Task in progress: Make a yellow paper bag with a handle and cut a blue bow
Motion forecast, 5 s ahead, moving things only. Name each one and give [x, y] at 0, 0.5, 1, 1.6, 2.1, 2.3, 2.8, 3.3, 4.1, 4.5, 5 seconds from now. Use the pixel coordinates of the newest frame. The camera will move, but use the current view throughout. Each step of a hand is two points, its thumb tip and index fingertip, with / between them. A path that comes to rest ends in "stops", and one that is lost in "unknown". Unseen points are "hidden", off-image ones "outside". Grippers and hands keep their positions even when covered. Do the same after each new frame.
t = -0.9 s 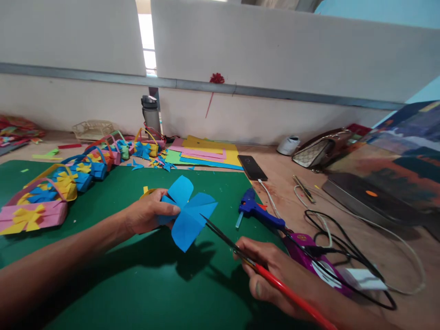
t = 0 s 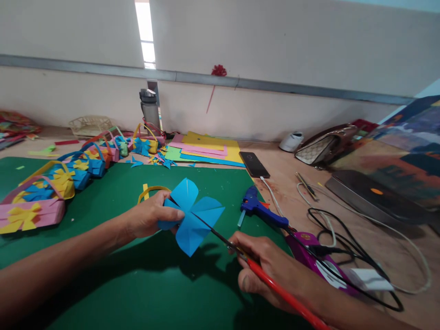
left hand: [186, 217]/[181, 216] [186, 218]/[183, 216] [186, 218]/[186, 214] [186, 218]/[182, 216] [186, 218]/[183, 216] [188, 218]/[182, 214] [190, 210]/[184, 205] [192, 204]/[185, 205] [192, 208]/[184, 205] [192, 209]/[186, 210] [192, 207]/[186, 210]
right hand: [233, 275]/[240, 265] [228, 277]/[243, 268] [235, 276]/[241, 267] [235, 278]/[242, 266] [238, 278]/[241, 267] [237, 284]/[242, 266] [247, 298]/[240, 266] [245, 302]/[246, 267] [237, 288]/[244, 266] [235, 283]/[246, 263] [231, 276]/[248, 259]

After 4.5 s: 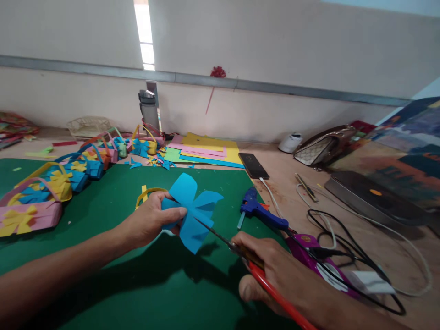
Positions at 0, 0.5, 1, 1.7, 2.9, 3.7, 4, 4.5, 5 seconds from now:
red-handled scissors: [247, 261] [246, 259] [245, 257] [245, 256] [247, 251] [246, 255] stops
right hand: [235, 288]/[246, 266] [230, 280]/[248, 262] [231, 279]/[246, 261] [227, 276]/[246, 260] [231, 268]/[247, 262] [239, 279]/[242, 264] [233, 270]/[240, 265] [231, 264]/[237, 266] [233, 265]/[242, 268]

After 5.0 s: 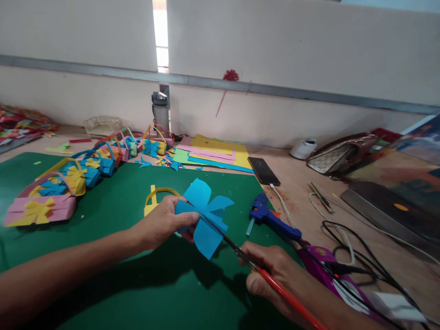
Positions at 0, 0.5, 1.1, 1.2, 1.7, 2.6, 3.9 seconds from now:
red-handled scissors: [253, 264] [253, 264] [252, 262] [253, 263] [263, 267] [247, 237] [236, 246]
blue paper bow: [203, 215] [203, 215] [203, 215] [202, 215] [195, 208] [201, 246] [197, 237]
left hand: [204, 218]/[198, 222] [204, 217]/[199, 220] [205, 216]/[199, 219] [204, 215]/[198, 218] [199, 208]/[190, 208] [201, 249]/[202, 240] [202, 234]/[196, 233]
right hand: [242, 274]/[252, 278] [242, 277]/[254, 278] [243, 288]/[250, 274] [246, 295]/[250, 275] [256, 288]/[262, 278] [222, 242]/[229, 220] [214, 254]/[217, 227]

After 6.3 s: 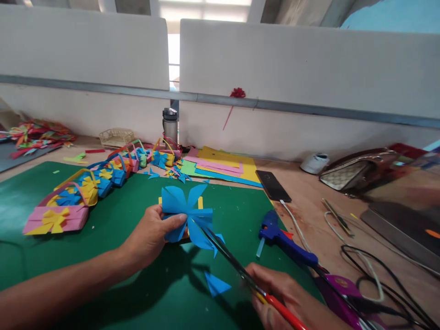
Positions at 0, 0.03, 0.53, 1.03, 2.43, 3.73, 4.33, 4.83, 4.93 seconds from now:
red-handled scissors: [253, 284] [253, 283] [252, 279] [254, 268] [241, 263] [235, 264] stops
blue paper bow: [189, 215] [190, 215] [193, 211] [203, 211] [200, 214] [203, 222] stops
left hand: [192, 214]/[188, 213] [193, 214]/[190, 212] [197, 210]/[190, 211] [206, 212]/[199, 206] [203, 216]/[197, 205] [207, 227]/[203, 212] stops
right hand: [255, 312]/[251, 303] [252, 309]/[249, 300] [244, 300]/[248, 296] [244, 282]/[246, 278] [223, 271]/[230, 266] [229, 276]/[224, 272] [224, 272]/[223, 273] stops

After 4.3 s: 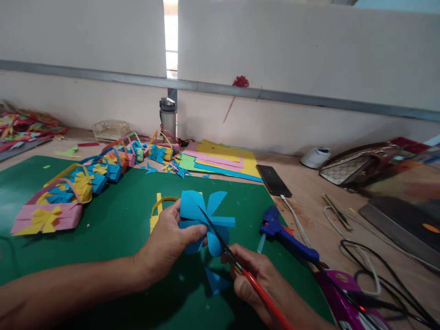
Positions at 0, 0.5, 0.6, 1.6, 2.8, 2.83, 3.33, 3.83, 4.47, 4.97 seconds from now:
red-handled scissors: [239, 266] [238, 266] [238, 266] [239, 265] [244, 242] [243, 243] [242, 249] [245, 250] [253, 243] [256, 247]
blue paper bow: [205, 221] [205, 222] [205, 222] [205, 222] [202, 234] [203, 235] [204, 242] [200, 233] [206, 237] [209, 253]
left hand: [210, 226]/[203, 214] [212, 225]/[206, 211] [212, 226]/[206, 211] [209, 227]/[204, 214] [206, 235]/[203, 232] [207, 236]/[204, 233] [209, 242]/[203, 243] [204, 235]/[204, 230] [212, 239]/[213, 239] [209, 246]/[208, 253]
right hand: [228, 276]/[225, 273] [228, 278]/[225, 273] [229, 278]/[226, 274] [224, 288]/[229, 275] [221, 246]/[228, 219] [220, 248]/[226, 220] [221, 251]/[224, 228] [226, 256]/[227, 234] [228, 237]/[234, 220] [231, 244]/[234, 225]

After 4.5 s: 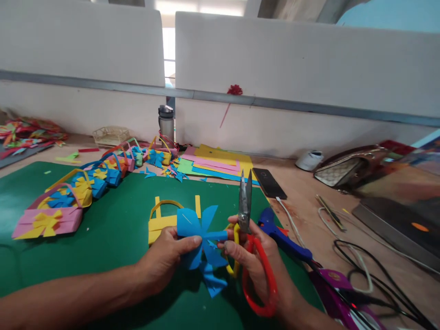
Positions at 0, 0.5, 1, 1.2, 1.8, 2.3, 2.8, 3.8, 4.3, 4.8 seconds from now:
red-handled scissors: [246, 241] [248, 244] [243, 246] [245, 246] [252, 255] [236, 266] [236, 270] stops
blue paper bow: [202, 237] [204, 251] [203, 253] [204, 257] [184, 218] [185, 223] [189, 228] [192, 233] stops
left hand: [208, 238]/[209, 239] [205, 244]/[204, 252] [212, 255]/[211, 251] [214, 256]/[214, 247] [193, 214]/[188, 214] [193, 216]/[192, 214] [196, 222]/[198, 223] [200, 228]/[200, 227] stops
right hand: [223, 236]/[229, 220] [226, 242]/[229, 225] [221, 244]/[225, 226] [221, 244]/[225, 226] [258, 243]/[231, 252] [235, 279]/[221, 273] [236, 282]/[221, 276] [231, 278]/[219, 273] stops

